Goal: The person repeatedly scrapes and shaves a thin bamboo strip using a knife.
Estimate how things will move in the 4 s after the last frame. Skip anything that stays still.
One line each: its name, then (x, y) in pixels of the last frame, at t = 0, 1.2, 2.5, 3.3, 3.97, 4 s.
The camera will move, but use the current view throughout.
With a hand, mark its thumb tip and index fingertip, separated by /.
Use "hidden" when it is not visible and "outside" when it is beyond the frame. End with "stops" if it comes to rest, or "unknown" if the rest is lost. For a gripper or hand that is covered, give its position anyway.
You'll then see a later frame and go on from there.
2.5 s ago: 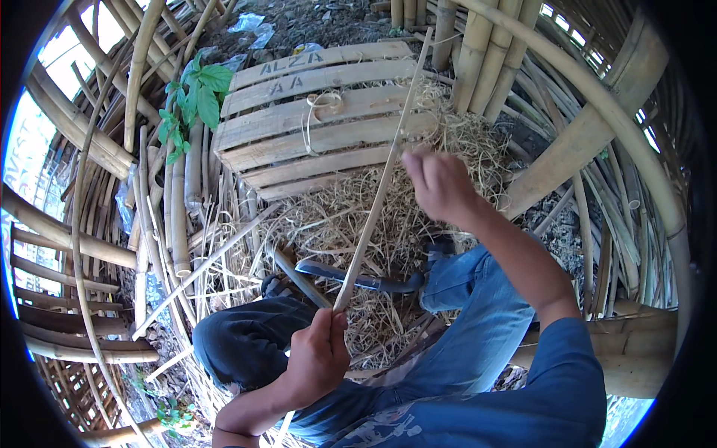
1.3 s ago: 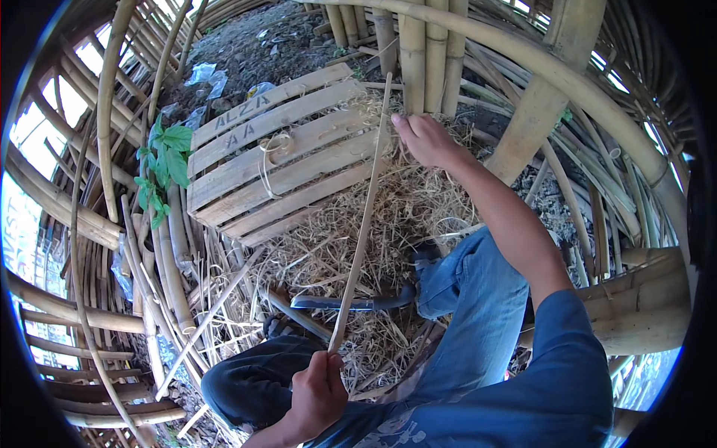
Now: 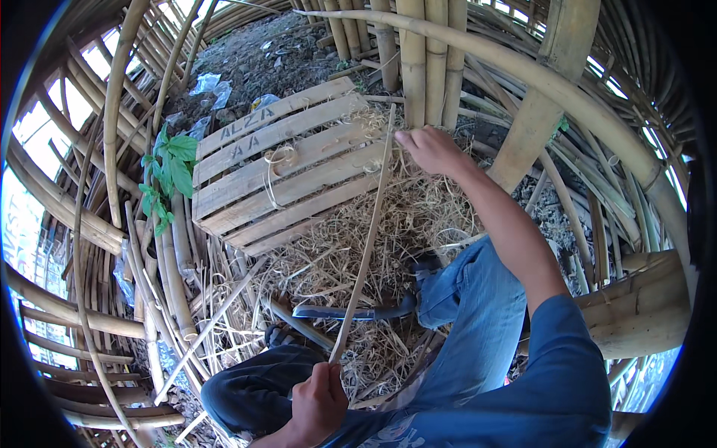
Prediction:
thin bamboo strip: (351, 310) (364, 314) (305, 276) (302, 286) (315, 294) (318, 294)
small green-handled knife: (401, 137) hidden (316, 275) (316, 265) (329, 200) (333, 190)
left hand: (332, 374)/(332, 374) (337, 377)/(338, 377) (303, 296)/(322, 304) (299, 297)/(318, 320) (313, 311)/(331, 333) (319, 315)/(336, 337)
right hand: (395, 136)/(416, 162) (430, 110)/(435, 132) (319, 277)/(328, 273) (320, 269)/(330, 257) (331, 205)/(345, 202) (338, 188)/(353, 189)

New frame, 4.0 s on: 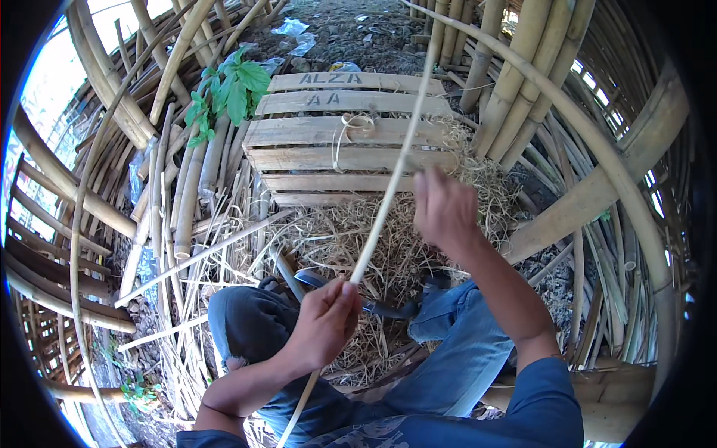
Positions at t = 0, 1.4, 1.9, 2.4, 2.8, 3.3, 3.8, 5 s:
thin bamboo strip: (362, 264) (360, 280) (352, 278) (354, 292) (351, 289) (349, 291) (348, 298) (344, 297)
small green-handled knife: (412, 175) (417, 172) (382, 229) (418, 176) (401, 198) (398, 207) (413, 195) (434, 186)
left hand: (354, 285)/(361, 312) (350, 293)/(353, 316) (345, 295)/(347, 316) (346, 307)/(349, 327) (343, 305)/(346, 325) (342, 307)/(343, 330) (340, 315)/(342, 337) (338, 316)/(336, 331)
right hand: (420, 175)/(429, 182) (414, 187)/(424, 191) (386, 231)/(397, 237) (418, 187)/(425, 197) (403, 208)/(413, 216) (403, 211)/(412, 217) (418, 194)/(421, 199) (436, 190)/(435, 201)

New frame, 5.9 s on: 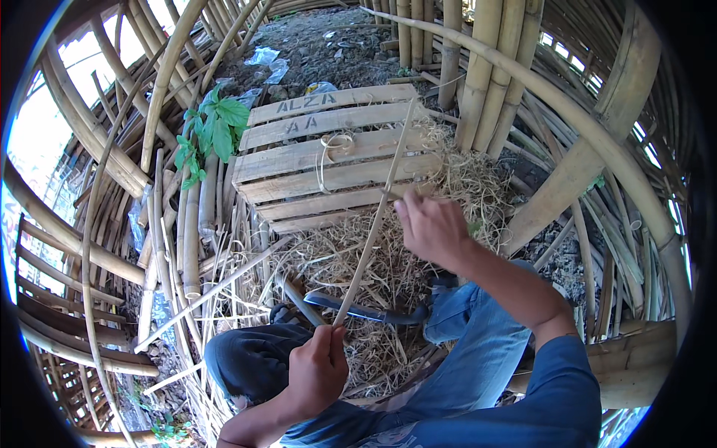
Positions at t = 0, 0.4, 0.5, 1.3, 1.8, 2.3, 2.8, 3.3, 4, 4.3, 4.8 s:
thin bamboo strip: (344, 311) (342, 310) (344, 312) (353, 319) (355, 322) (358, 308) (343, 279) (344, 289) (349, 295) (355, 305) (362, 314)
small green-handled knife: (394, 197) (387, 212) (399, 192) (426, 161) (458, 133) (419, 198) (348, 271) (354, 254) (355, 260) (375, 219) (404, 168)
left hand: (343, 333)/(335, 342) (340, 334)/(334, 341) (341, 334)/(335, 342) (341, 354)/(335, 360) (341, 354)/(334, 361) (341, 331)/(350, 350) (337, 287)/(352, 308) (339, 291)/(351, 314) (345, 295)/(356, 321) (351, 304)/(360, 331) (356, 318)/(364, 342)
right hand: (401, 208)/(411, 211) (396, 209)/(406, 214) (400, 201)/(410, 205) (432, 162)/(438, 167) (457, 137)/(460, 147) (398, 204)/(391, 217) (351, 277)/(363, 275) (358, 263)/(374, 259) (358, 255)/(376, 256) (376, 223)/(393, 227) (399, 181)/(409, 185)

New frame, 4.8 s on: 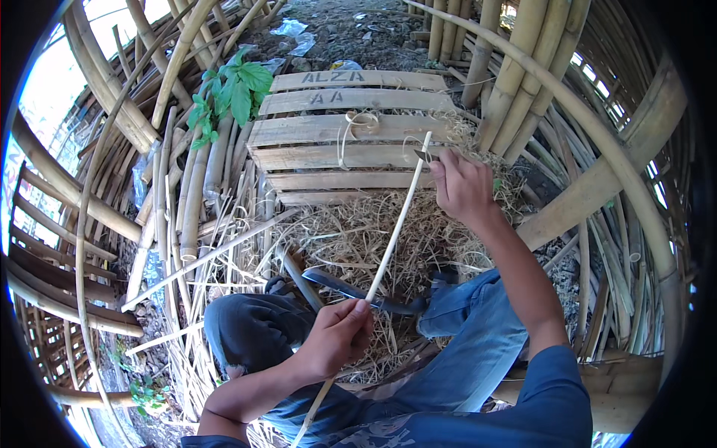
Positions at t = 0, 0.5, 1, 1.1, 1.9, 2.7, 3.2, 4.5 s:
thin bamboo strip: (369, 298) (354, 301) (360, 290) (361, 291) (361, 300) (367, 312) (373, 325) (362, 299)
small green-handled knife: (429, 158) (473, 144) (363, 282) (364, 285) (389, 245) (426, 198) (495, 190) (378, 268)
left hand: (362, 301)/(367, 327) (348, 304)/(355, 329) (358, 295)/(363, 317) (359, 296)/(364, 319) (359, 304)/(364, 328) (364, 316)/(365, 341) (365, 326)/(365, 349) (361, 311)/(360, 320)
right hand: (423, 169)/(430, 175) (470, 148)/(466, 157) (371, 288)/(371, 300) (371, 287)/(374, 298) (395, 251)/(397, 261) (432, 202)/(438, 217) (478, 165)/(479, 170) (389, 268)/(394, 277)

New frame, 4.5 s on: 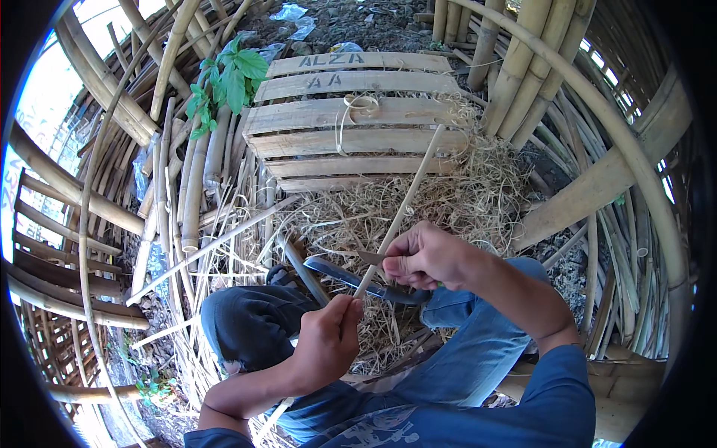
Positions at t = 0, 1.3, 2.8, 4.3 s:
thin bamboo strip: (360, 292) (351, 276) (355, 268) (362, 286)
small green-handled knife: (376, 260) (366, 254) (373, 254) (426, 162)
left hand: (358, 305)/(358, 314) (348, 279)/(357, 308) (348, 269)/(362, 259) (355, 297)/(373, 283)
right hand: (388, 260)/(393, 269) (368, 262)/(384, 258) (378, 264)/(385, 249) (428, 166)/(440, 169)

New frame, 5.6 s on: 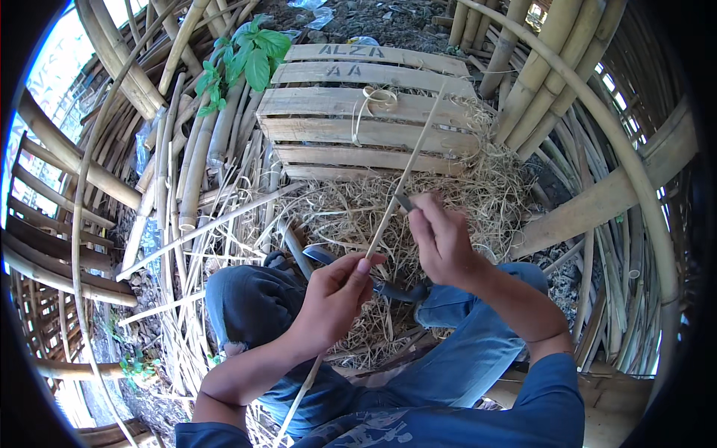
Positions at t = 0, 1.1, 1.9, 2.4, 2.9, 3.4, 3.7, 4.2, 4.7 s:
thin bamboo strip: (367, 258) (380, 258) (378, 279) (382, 297) (365, 258) (363, 261) (363, 261) (368, 275) (365, 275)
small green-handled knife: (408, 205) (390, 246) (465, 170) (534, 158) (402, 210) (400, 210) (405, 201) (444, 160) (467, 165)
left hand: (365, 261)/(382, 259) (374, 261)/(389, 276) (372, 280)/(385, 299) (371, 303)/(381, 317) (361, 261)/(381, 280) (366, 271)/(368, 278) (365, 272)/(365, 279) (366, 284)/(369, 291) (360, 282)/(368, 294)
right hand: (410, 213)/(409, 217) (396, 245)/(395, 252) (466, 175)/(467, 184) (529, 139)/(526, 150) (409, 217)/(415, 219) (405, 220)/(414, 224) (411, 208)/(419, 213) (448, 165)/(449, 175) (472, 161)/(467, 167)

